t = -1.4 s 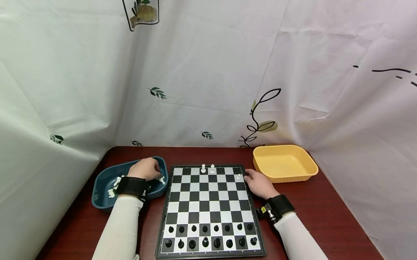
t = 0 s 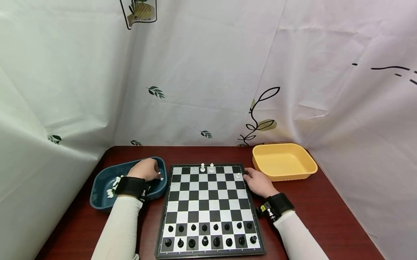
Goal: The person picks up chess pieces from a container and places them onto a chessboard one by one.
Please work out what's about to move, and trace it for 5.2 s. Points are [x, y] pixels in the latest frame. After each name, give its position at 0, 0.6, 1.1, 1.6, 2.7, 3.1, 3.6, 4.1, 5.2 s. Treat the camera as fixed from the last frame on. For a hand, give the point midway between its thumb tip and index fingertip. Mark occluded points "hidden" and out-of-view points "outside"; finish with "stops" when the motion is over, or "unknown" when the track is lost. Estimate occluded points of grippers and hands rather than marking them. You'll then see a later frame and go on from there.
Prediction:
white chess pawn: hidden hidden hidden [160, 154] [200, 161] [210, 168] [218, 173] [224, 175] [229, 176]
left hand: [158, 178] [158, 174] [157, 163] [159, 155] [202, 163] [213, 170] [221, 175] [227, 177] [233, 178]

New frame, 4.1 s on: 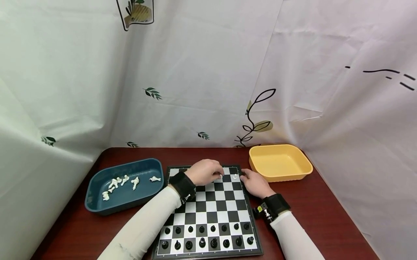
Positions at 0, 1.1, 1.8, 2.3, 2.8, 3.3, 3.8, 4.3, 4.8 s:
left hand: [224, 178] [230, 178] [219, 169] [186, 158] [162, 162] [154, 171] [145, 170] [134, 177] [127, 180]

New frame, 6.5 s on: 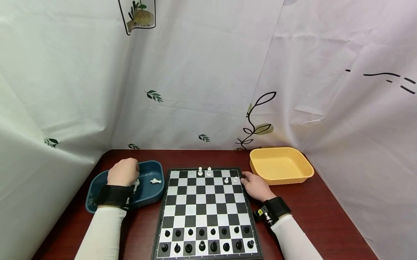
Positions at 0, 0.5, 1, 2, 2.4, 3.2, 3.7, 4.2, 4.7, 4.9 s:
white chess pawn: hidden hidden [157, 161] [187, 170] [200, 173] [214, 177] [218, 179] stops
left hand: [134, 174] [144, 168] [160, 163] [191, 172] [204, 176] [217, 180] [220, 182] [222, 180] [218, 177] [211, 173]

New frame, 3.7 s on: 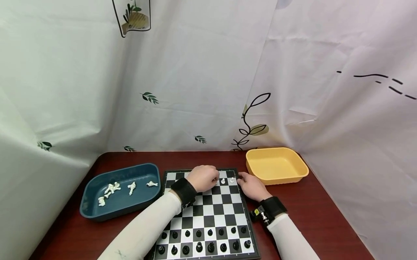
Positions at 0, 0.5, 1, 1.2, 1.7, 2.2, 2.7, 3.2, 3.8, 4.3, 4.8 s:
left hand: [217, 182] [218, 181] [215, 177] [208, 173] [183, 165] [158, 164] [145, 171] [147, 181] [141, 183] [133, 192] [132, 189]

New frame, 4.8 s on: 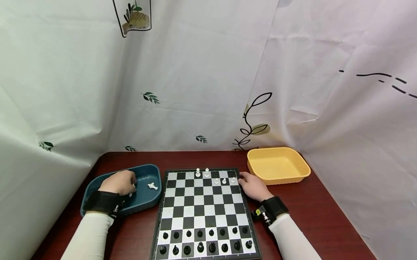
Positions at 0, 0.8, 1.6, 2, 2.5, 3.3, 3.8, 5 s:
white chess rook: hidden [136, 180] [139, 176] [140, 172] [151, 165] [179, 161] [201, 163] [226, 168]
left hand: [133, 189] [135, 182] [137, 179] [138, 174] [149, 167] [179, 162] [202, 165] [229, 168]

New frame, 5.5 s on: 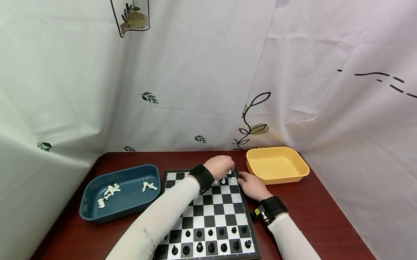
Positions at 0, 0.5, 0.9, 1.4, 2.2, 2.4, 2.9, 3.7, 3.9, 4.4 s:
left hand: [232, 171] [233, 173] [234, 173] [234, 172] [211, 158] [200, 157] [174, 163] [146, 170] [144, 174] [144, 181]

